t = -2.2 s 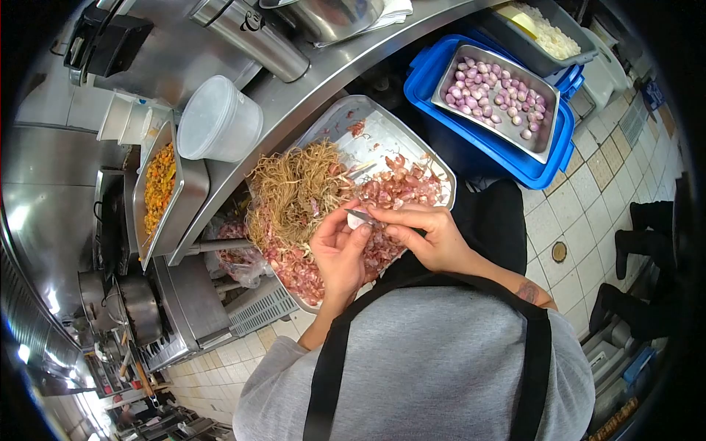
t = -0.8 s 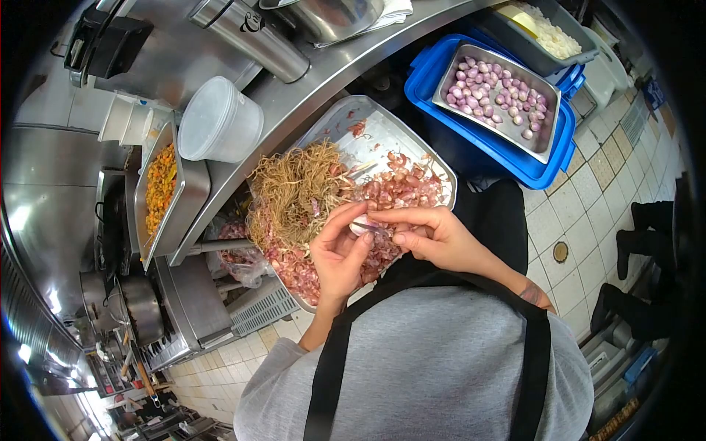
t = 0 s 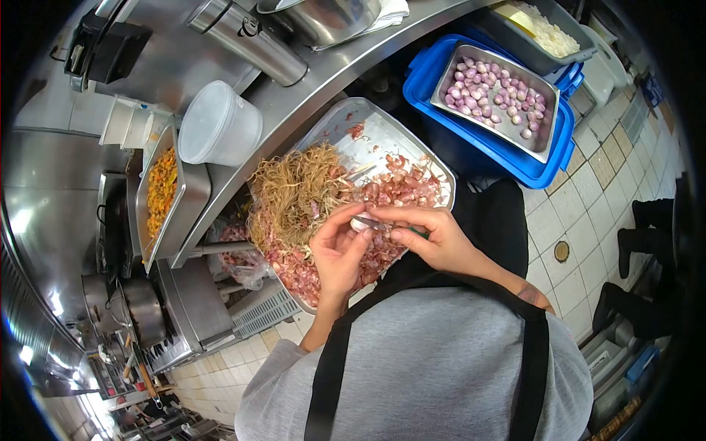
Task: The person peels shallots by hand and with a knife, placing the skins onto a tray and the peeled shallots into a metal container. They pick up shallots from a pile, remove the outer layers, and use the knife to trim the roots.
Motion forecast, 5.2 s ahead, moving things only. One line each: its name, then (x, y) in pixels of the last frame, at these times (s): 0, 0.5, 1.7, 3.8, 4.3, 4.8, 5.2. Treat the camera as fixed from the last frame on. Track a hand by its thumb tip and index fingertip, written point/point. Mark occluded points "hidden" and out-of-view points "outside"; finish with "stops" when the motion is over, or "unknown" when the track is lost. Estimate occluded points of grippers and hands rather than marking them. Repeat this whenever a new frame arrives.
green-handled paring knife: (384, 226) (377, 228) hidden hidden hidden (352, 265) (351, 261)
small pale shallot: (360, 223) (357, 226) (509, 88) hidden hidden hidden hidden
left hand: (368, 233)/(358, 206) (368, 235)/(358, 210) (514, 95)/(509, 84) unknown
right hand: (395, 234)/(377, 210) (394, 235)/(376, 218) (433, 227)/(416, 209) unknown

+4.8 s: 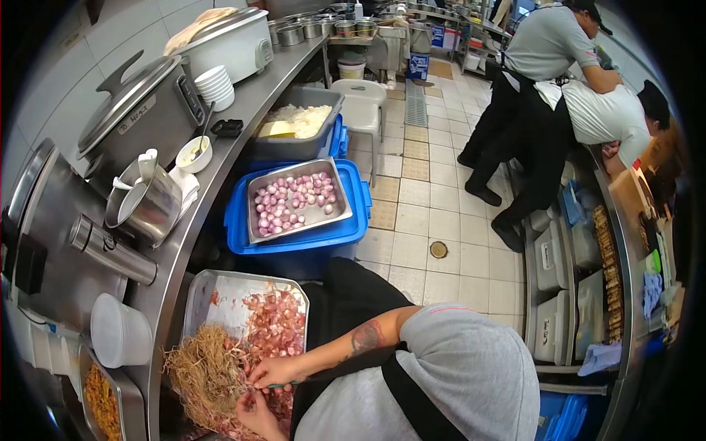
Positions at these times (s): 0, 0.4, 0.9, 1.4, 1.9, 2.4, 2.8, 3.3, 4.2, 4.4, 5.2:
green-handled paring knife: (274, 386) (267, 381) (257, 373) (244, 363) (244, 377) (244, 373) (261, 371) (253, 363) (248, 372) (257, 389) (262, 392)
purple shallot: hidden hidden hidden (232, 369) (242, 381) (250, 376) (251, 373) (250, 380) (249, 389) (252, 390) (254, 394)
left hand: (253, 392)/(250, 392) (253, 385)/(247, 386) (236, 387)/(222, 379) (234, 375)/(219, 363) (250, 381)/(229, 378) (257, 380)/(240, 370) (260, 375)/(239, 364) (256, 384)/(238, 374) (257, 393)/(234, 382) (261, 392)/(237, 383) (265, 395)/(240, 388)
right hand: (256, 386)/(257, 390) (254, 382)/(257, 383) (245, 362)/(248, 366) (255, 367)/(238, 361) (262, 377)/(243, 368) (261, 374)/(257, 372) (262, 368)/(260, 367) (266, 367)/(248, 356) (267, 373)/(249, 367) (271, 387)/(249, 381) (275, 391)/(253, 383)

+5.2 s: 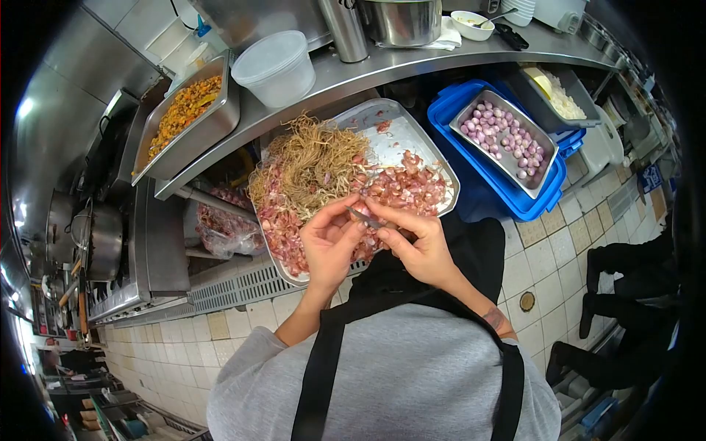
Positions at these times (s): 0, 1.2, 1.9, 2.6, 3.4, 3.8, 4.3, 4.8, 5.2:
green-handled paring knife: (370, 220) (370, 217) (363, 222) (375, 208) (361, 227) (379, 226) (391, 224) (366, 232) (373, 232)
purple shallot: (357, 214) (349, 208) (348, 219) (355, 221) (351, 226) (360, 225) (358, 226) stops
left hand: (364, 225)/(353, 197) (344, 211)/(347, 191) (355, 229)/(343, 204) (348, 227)/(349, 201) (352, 234)/(349, 211) (357, 239)/(355, 205) (358, 239)/(343, 194) (354, 236)/(350, 215) (355, 242)/(353, 220)
right hand: (381, 232)/(372, 205) (379, 231)/(367, 202) (377, 235)/(368, 216) (386, 223)/(374, 204) (380, 240)/(365, 225) (389, 225)/(370, 216) (394, 216)/(381, 200) (378, 241)/(363, 219) (385, 238)/(367, 226)

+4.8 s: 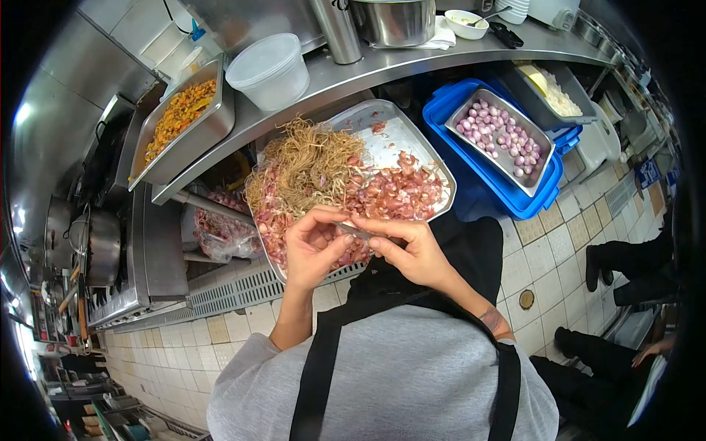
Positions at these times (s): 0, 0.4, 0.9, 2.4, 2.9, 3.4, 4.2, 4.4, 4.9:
green-handled paring knife: (362, 234) (368, 234) (369, 220) (371, 214) (361, 232) (378, 230) (358, 231) (368, 226) (384, 198)
purple shallot: (347, 232) (352, 234) (347, 227) (345, 220) (346, 228) (353, 223) (346, 229) (355, 228) (344, 216)
left hand: (349, 239)/(345, 218) (351, 244)/(349, 222) (346, 238)/(342, 211) (348, 229)/(344, 204) (352, 236)/(348, 213) (354, 233)/(343, 199) (352, 235)/(352, 209) (358, 237)/(354, 206) (349, 227)/(342, 201)
right hand: (373, 243)/(358, 221) (380, 239)/(362, 228) (380, 231)/(370, 211) (379, 230)/(368, 207) (374, 241)/(361, 220) (382, 226)/(365, 213) (374, 244)/(362, 223) (381, 234)/(372, 213) (398, 212)/(391, 190)

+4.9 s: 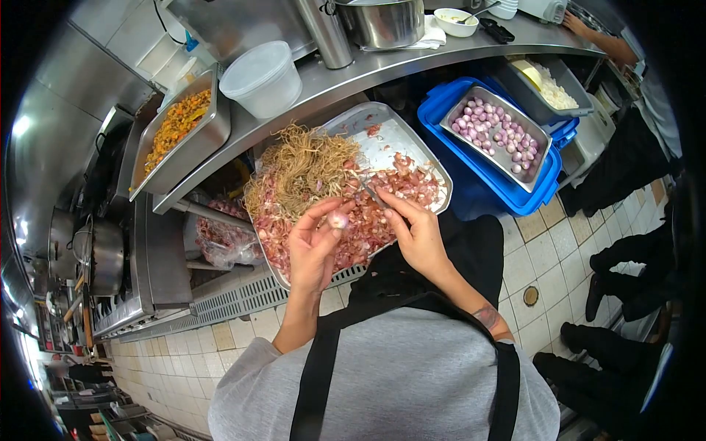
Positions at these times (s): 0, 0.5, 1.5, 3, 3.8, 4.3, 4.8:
green-handled paring knife: (377, 200) (363, 213) (355, 241) (371, 245) (362, 243) (366, 240) (360, 238)
purple shallot: (338, 219) (334, 218) (341, 237) (353, 243) (343, 234) (350, 234) (342, 227)
left hand: (343, 230)/(335, 204) (339, 228)/(330, 201) (355, 249)/(342, 219) (351, 257)/(346, 227) (345, 247)/(340, 220) (351, 243)/(345, 221) (343, 242)/(335, 212)
right hand: (392, 213)/(384, 192) (375, 228)/(364, 203) (373, 250)/(358, 230) (381, 242)/(362, 228) (371, 252)/(356, 227) (373, 239)/(362, 223) (370, 248)/(358, 222)

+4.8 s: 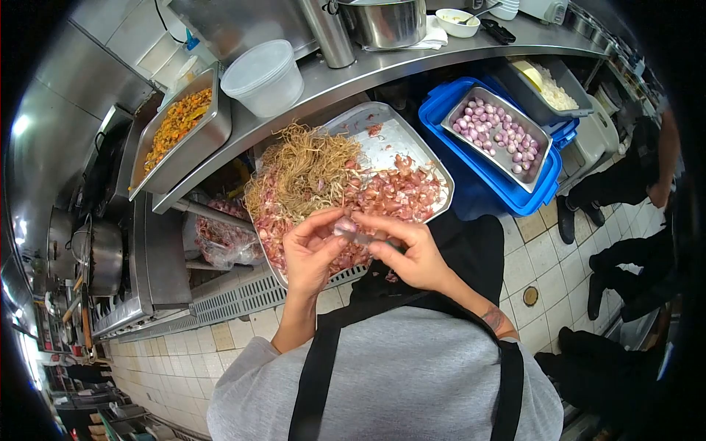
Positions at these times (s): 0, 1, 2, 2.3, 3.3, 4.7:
green-handled paring knife: (364, 238) (371, 237) (379, 209) (381, 208) (488, 246) (465, 250)
purple shallot: (345, 227) (354, 239) (342, 225) (343, 222) hidden hidden
left hand: (347, 242)/(339, 212) (353, 255)/(346, 217) (336, 232)/(335, 210) (337, 227)/(337, 209) (526, 158)/(520, 142) (354, 215)/(355, 201)
right hand: (374, 248)/(361, 222) (381, 239)/(367, 224) (389, 224)/(379, 200) (385, 226)/(379, 196) (490, 259)/(487, 250) (469, 236)/(460, 234)

